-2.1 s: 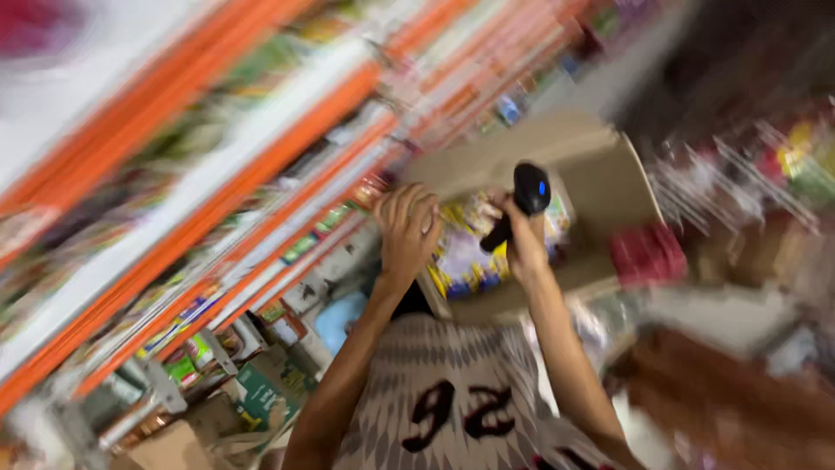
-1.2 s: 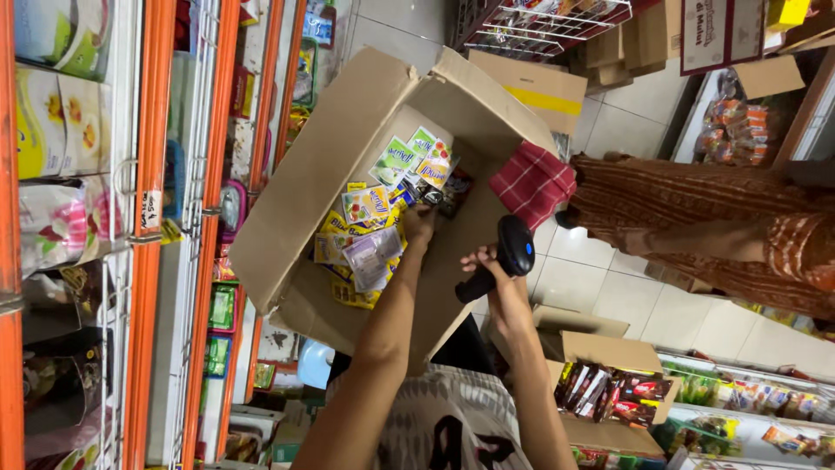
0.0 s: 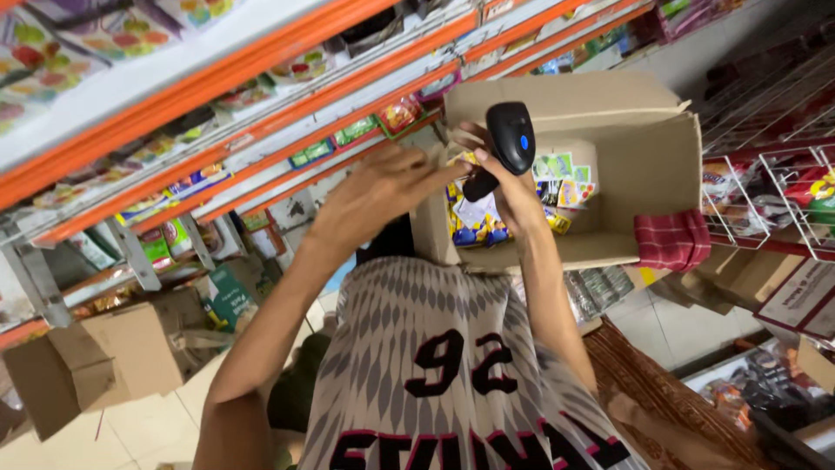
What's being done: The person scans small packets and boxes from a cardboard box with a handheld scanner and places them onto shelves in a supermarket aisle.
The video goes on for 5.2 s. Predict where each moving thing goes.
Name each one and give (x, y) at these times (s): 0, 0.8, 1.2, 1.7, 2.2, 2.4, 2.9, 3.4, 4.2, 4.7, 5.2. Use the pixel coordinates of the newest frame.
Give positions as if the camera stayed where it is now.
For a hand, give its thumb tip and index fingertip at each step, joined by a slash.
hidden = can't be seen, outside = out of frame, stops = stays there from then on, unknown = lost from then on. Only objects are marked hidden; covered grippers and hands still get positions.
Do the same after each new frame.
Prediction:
black handheld barcode scanner: (506, 144) (455, 181) (455, 172) (451, 209) (472, 221) (471, 219) (496, 187) (457, 124) (436, 47) (438, 38) (546, 190)
bunch of gold, black and red packets: (457, 155) (384, 164) (394, 185) (382, 169) (384, 163) (386, 163) (402, 185) (385, 114) (376, 53) hidden hidden
left hand: (408, 191)/(459, 161) (387, 200)/(378, 186) (412, 215)/(418, 198) (397, 179)/(374, 137) (408, 192)/(400, 165) (409, 194)/(404, 170) (401, 212)/(396, 177) (361, 103)/(347, 60) (354, 65)/(354, 33) (367, 67)/(363, 35) (489, 156)/(498, 140)
right hand: (479, 155)/(475, 127) (419, 180)/(425, 170) (417, 172)/(423, 163) (424, 221)/(431, 228) (449, 236)/(449, 239) (450, 234)/(451, 237) (472, 193)/(474, 187) (423, 138)/(440, 132) (389, 42)/(410, 48) (414, 42)/(424, 28) (546, 178)/(532, 171)

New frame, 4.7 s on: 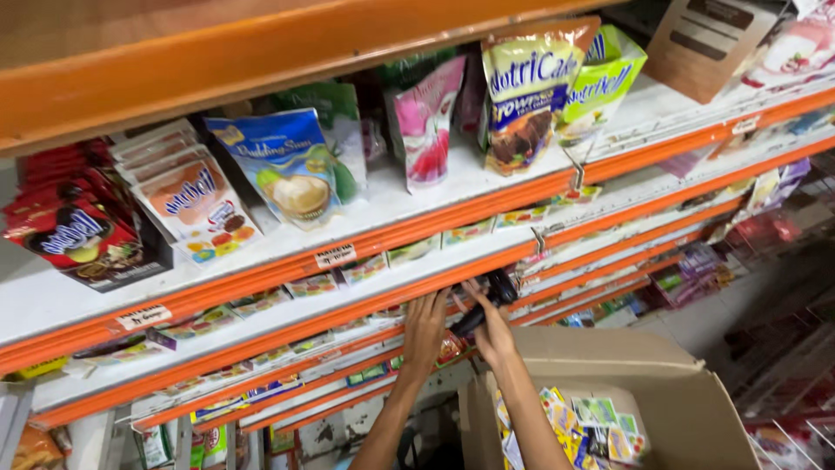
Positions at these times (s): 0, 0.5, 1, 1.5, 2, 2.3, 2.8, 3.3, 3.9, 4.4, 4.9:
black handheld barcode scanner: (493, 292) (593, 424) outside outside outside (614, 461) outside outside outside outside outside
bunch of gold, black and red packets: (598, 441) (596, 432) (595, 426) (622, 442) (626, 468) outside outside outside outside outside outside
left hand: (441, 308)/(442, 288) (540, 387)/(547, 374) (577, 460)/(578, 434) (585, 428)/(606, 422) (614, 449)/(612, 413) (582, 463)/(572, 455) outside/(571, 465) outside/(587, 453) outside outside outside
right hand: (476, 294)/(483, 285) (591, 411)/(577, 403) (660, 469)/outside outside/(658, 468) outside (583, 468)/(592, 452) outside outside outside outside outside

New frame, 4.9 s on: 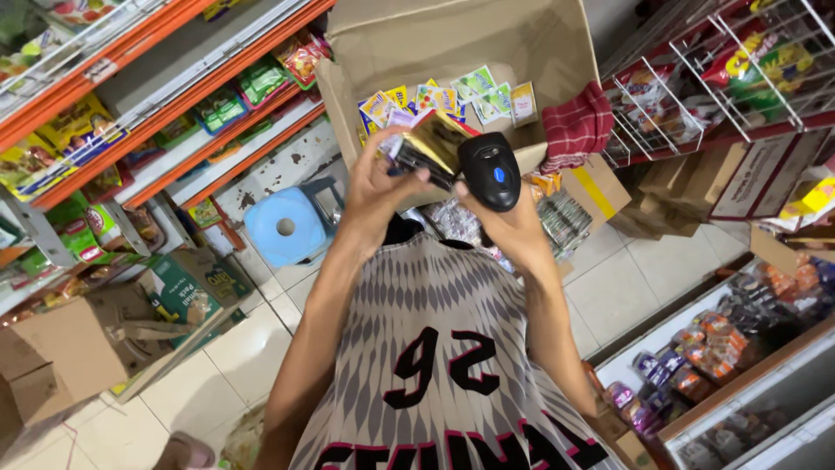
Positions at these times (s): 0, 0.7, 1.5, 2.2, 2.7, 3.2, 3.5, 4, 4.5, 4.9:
black handheld barcode scanner: (489, 171) (474, 169) (419, 165) (306, 26) outside outside outside outside outside outside
bunch of gold, black and red packets: (434, 148) (389, 150) (327, 87) (221, 8) outside outside outside outside outside hidden
left hand: (430, 176)/(410, 128) (388, 157)/(395, 143) (323, 128)/(336, 100) outside outside outside outside outside outside outside
right hand: (453, 191)/(466, 189) (435, 187)/(443, 181) (384, 183)/(395, 185) (273, 56)/(288, 38) outside outside outside outside outside outside

